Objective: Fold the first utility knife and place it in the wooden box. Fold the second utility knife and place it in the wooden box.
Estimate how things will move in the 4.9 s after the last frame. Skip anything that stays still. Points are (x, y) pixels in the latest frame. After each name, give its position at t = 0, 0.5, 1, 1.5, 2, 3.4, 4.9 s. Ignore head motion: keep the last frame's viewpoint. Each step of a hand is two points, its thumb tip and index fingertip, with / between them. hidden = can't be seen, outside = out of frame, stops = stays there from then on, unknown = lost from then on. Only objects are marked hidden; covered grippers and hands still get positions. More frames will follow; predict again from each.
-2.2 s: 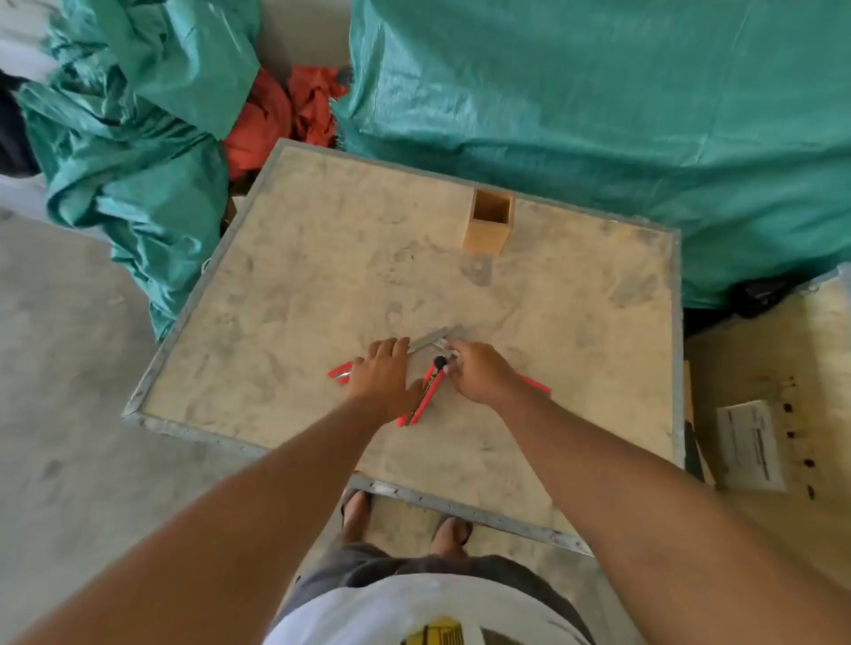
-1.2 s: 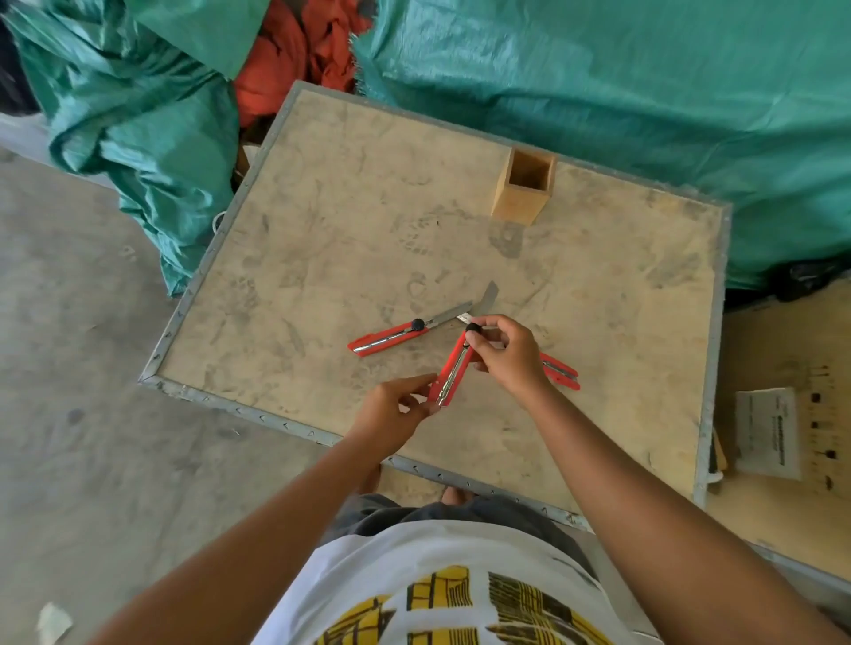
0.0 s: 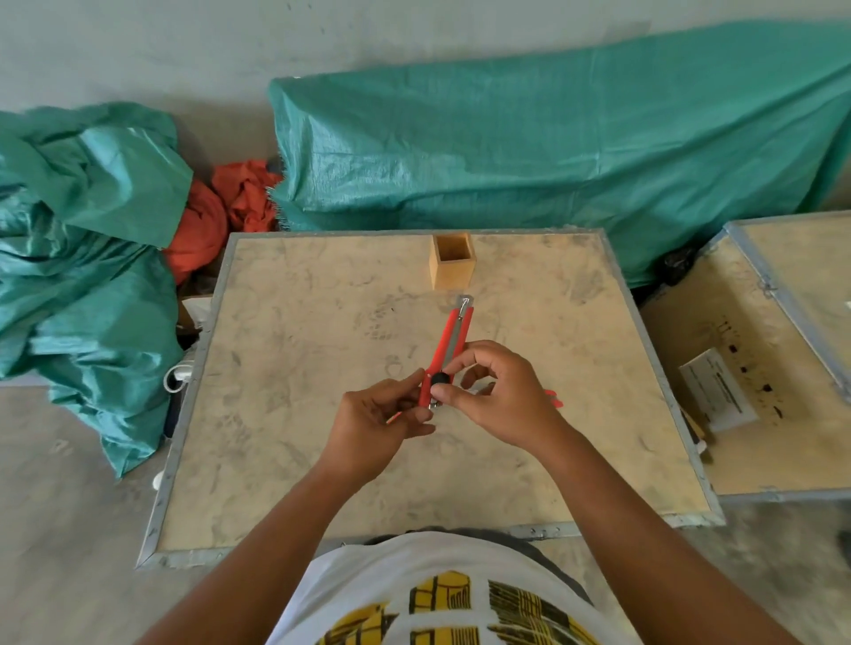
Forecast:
red utility knife: (448, 352) (452, 345) (482, 316) (479, 229) (462, 232) stops
red utility knife: (394, 414) (394, 414) (394, 414) (394, 414) (394, 414) (396, 420) (435, 346)
left hand: (423, 416)/(426, 375) (437, 413)/(437, 371) (468, 379)/(468, 338) (466, 270)/(467, 244) (449, 263)/(438, 238) (375, 447)/(375, 427) (426, 405)/(419, 360)
right hand: (437, 389)/(446, 372) (447, 385)/(444, 359) (487, 323)/(484, 307) (486, 235)/(483, 218) (469, 236)/(463, 224) (406, 418)/(411, 395) (434, 372)/(424, 355)

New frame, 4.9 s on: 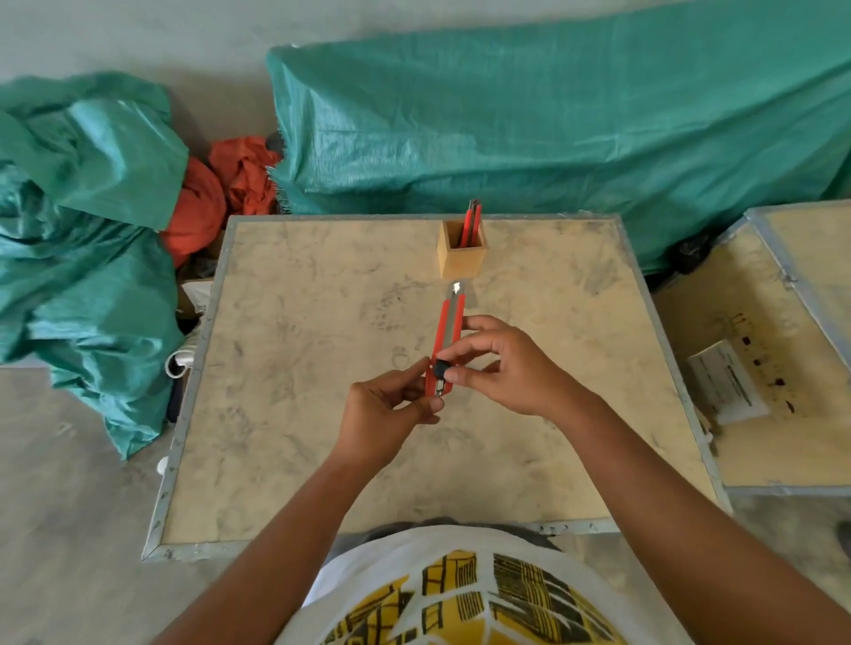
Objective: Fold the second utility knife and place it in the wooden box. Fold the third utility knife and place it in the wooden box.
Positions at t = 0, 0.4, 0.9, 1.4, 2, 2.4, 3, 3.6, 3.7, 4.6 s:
red utility knife: (447, 342) (498, 307) (533, 284) (509, 236) (455, 222) (453, 232) (470, 242) stops
red utility knife: (524, 388) (524, 388) (524, 388) (524, 388) (524, 388) (524, 388) (524, 388) (523, 391) (525, 396) (522, 326)
left hand: (438, 406)/(431, 360) (506, 379)/(495, 331) (554, 354)/(542, 308) (514, 289)/(503, 251) (467, 245)/(443, 227) (460, 248)/(451, 230) (477, 294)/(466, 280) (480, 383)/(480, 373) (480, 383)/(481, 377) (527, 378)/(517, 340)
right hand: (447, 371)/(436, 353) (506, 344)/(498, 316) (553, 320)/(549, 304) (526, 241)/(522, 216) (470, 225)/(457, 211) (475, 224)/(458, 212) (508, 283)/(498, 271) (513, 384)/(500, 380) (516, 384)/(499, 382) (528, 307)/(522, 282)

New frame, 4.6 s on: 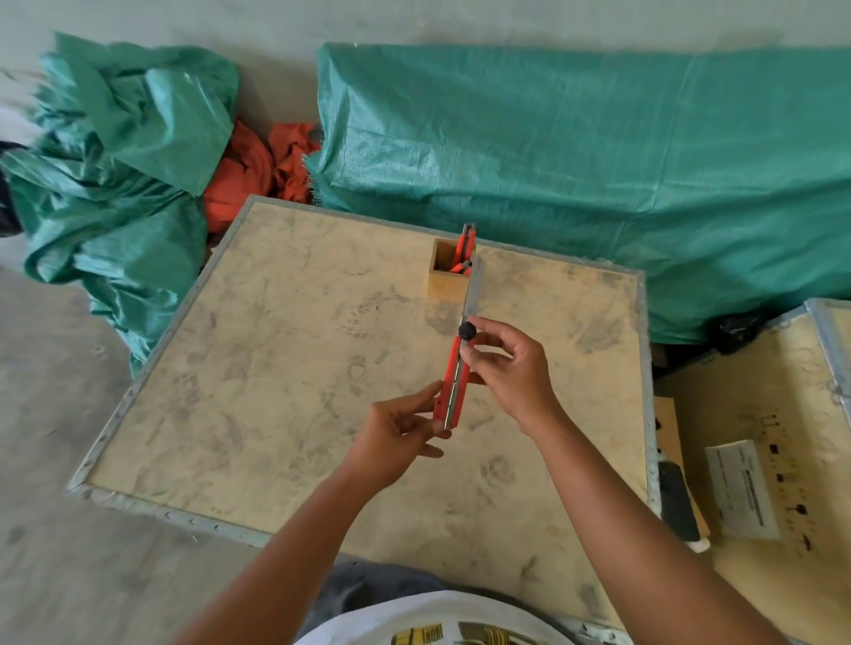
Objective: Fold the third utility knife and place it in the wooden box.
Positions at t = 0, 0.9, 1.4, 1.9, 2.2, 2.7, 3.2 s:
red utility knife: (456, 370) (383, 318) (389, 318) (434, 304) (459, 272) (464, 223) (454, 235)
left hand: (440, 426)/(443, 384) (345, 386)/(358, 349) (350, 381)/(365, 339) (397, 361)/(409, 322) (424, 321)/(434, 291) (444, 256)/(434, 226) (440, 269)/(437, 247)
right hand: (465, 351)/(467, 323) (358, 372)/(372, 356) (367, 365)/(372, 336) (423, 327)/(430, 311) (463, 275)/(464, 252) (468, 224)/(468, 210) (455, 241)/(455, 228)

